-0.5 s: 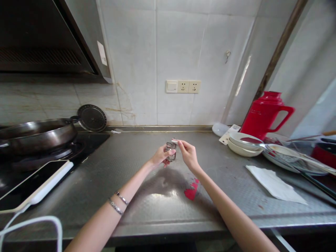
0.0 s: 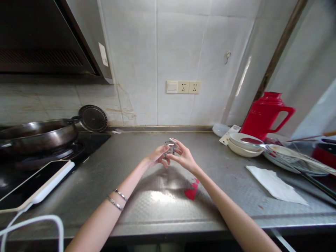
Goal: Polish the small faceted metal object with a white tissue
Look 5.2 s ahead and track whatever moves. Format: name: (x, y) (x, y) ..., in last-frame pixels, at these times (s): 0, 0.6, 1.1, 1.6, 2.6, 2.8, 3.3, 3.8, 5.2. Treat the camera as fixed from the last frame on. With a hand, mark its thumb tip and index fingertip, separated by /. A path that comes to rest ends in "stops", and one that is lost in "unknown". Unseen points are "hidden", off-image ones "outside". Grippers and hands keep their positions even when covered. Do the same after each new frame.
small folded white tissue: (172, 140) (173, 141) (172, 145) (168, 149) (167, 148) (165, 150) (173, 142) (170, 144) (166, 148)
left hand: (171, 149)/(175, 147) (177, 162)/(171, 142) (177, 163)/(172, 144) (177, 161)/(171, 144) (175, 159)/(169, 143) (175, 158)/(167, 142) (177, 159)/(169, 144) (179, 157)/(170, 144) (175, 157)/(167, 144)
right hand: (167, 156)/(170, 139) (176, 144)/(171, 142) (175, 147)/(169, 146) (171, 153)/(164, 148) (171, 151)/(163, 147) (169, 153)/(162, 149) (177, 145)/(172, 141) (175, 148)/(168, 146) (168, 155)/(161, 154)

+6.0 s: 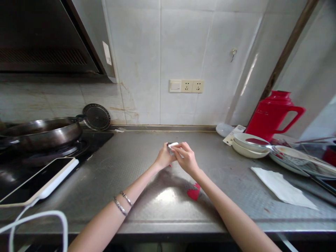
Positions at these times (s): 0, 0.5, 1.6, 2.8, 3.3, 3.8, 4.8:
small folded white tissue: (173, 145) (170, 149) (180, 140) (176, 143) (176, 142) (171, 146) (169, 149)
left hand: (180, 156)/(173, 147) (176, 152)/(169, 145) (180, 158)/(171, 149) (179, 163)/(172, 142) (179, 163)/(171, 144) (177, 159)/(167, 144) unknown
right hand: (174, 150)/(169, 149) (173, 153)/(168, 154) (183, 142)/(178, 142) (177, 144)/(173, 146) (179, 145)/(174, 144) (175, 149)/(170, 148) (173, 151)/(168, 153)

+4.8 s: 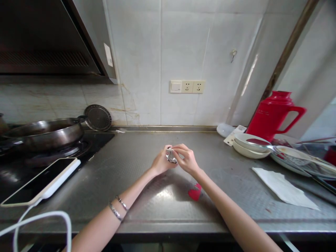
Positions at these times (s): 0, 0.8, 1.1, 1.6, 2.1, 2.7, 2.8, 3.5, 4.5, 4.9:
small shiny faceted object: hidden (172, 155) (170, 153) (168, 150) (170, 151) (168, 150) (168, 150) (169, 153) (170, 151) (171, 150)
small folded white tissue: (170, 149) (171, 148) (170, 148) (169, 152) (172, 146) (171, 148) (171, 149) (170, 149) (174, 144) (173, 143)
right hand: (174, 151)/(169, 154) (175, 150)/(171, 151) (174, 152)/(169, 154) (173, 155)/(168, 157) (177, 147)/(173, 150) (175, 150)/(173, 155) (176, 149)/(174, 155) (173, 156)/(166, 156) (177, 147)/(173, 146) (173, 153)/(172, 143)

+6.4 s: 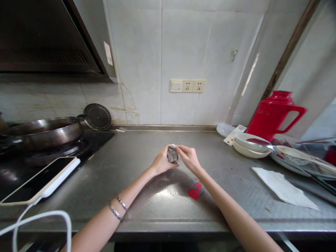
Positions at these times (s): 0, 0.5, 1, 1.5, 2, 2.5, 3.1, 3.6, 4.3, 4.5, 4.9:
small shiny faceted object: (172, 155) (171, 153) (169, 150) (170, 154) (168, 149) (170, 151) (171, 151) (170, 150) (172, 152) stops
small folded white tissue: (173, 146) (171, 146) (174, 140) (169, 148) (166, 151) (173, 144) (179, 140) (173, 140) (174, 141) stops
left hand: (179, 166)/(174, 148) (178, 163)/(172, 146) (176, 161)/(170, 143) (176, 164)/(172, 146) (176, 161)/(170, 145) (178, 160)/(171, 145) (179, 160)/(171, 145) (179, 158)/(172, 144) (179, 163)/(171, 142) (179, 165)/(173, 143) (177, 166)/(173, 145)
right hand: (177, 148)/(172, 148) (176, 152)/(170, 148) (180, 147)/(174, 142) (174, 152)/(169, 152) (170, 155)/(165, 156) (177, 148)/(173, 148) (183, 142)/(179, 143) (174, 150)/(172, 143) (176, 144)/(174, 145) (178, 143)/(176, 146) (178, 146)/(174, 148)

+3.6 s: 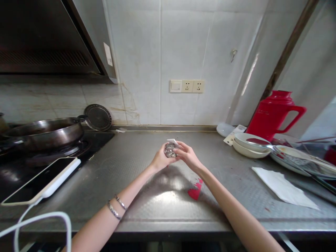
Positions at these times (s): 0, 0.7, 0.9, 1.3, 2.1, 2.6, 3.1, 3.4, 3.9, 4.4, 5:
small folded white tissue: (172, 141) (173, 142) (176, 143) (174, 144) (169, 148) (178, 140) (169, 146) (168, 151) (177, 140) (172, 146) (175, 142)
left hand: (179, 159)/(172, 144) (178, 163)/(171, 142) (179, 165)/(172, 144) (177, 166)/(173, 145) (176, 163)/(171, 144) (177, 165)/(174, 145) (177, 164)/(174, 147) (176, 162)/(172, 146) (178, 160)/(171, 145) stops
right hand: (174, 150)/(172, 143) (176, 144)/(173, 145) (177, 144)/(175, 146) (177, 147)/(173, 148) (175, 153)/(170, 154) (183, 144)/(179, 146) (175, 154)/(168, 153) (173, 156)/(167, 158) (182, 146)/(178, 147) (177, 150)/(173, 151) (179, 143)/(176, 145)

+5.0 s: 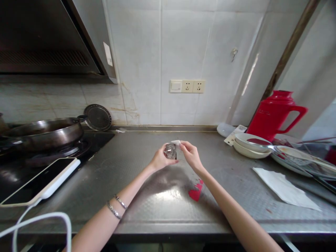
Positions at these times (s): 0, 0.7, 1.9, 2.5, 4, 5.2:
small folded white tissue: (176, 142) (173, 142) (174, 144) (173, 145) (173, 144) (167, 153)
right hand: (180, 144)/(177, 145) (173, 155)/(173, 144) (176, 145)/(173, 147) (176, 147)/(173, 149) (176, 146)/(172, 146) (172, 157)/(167, 158)

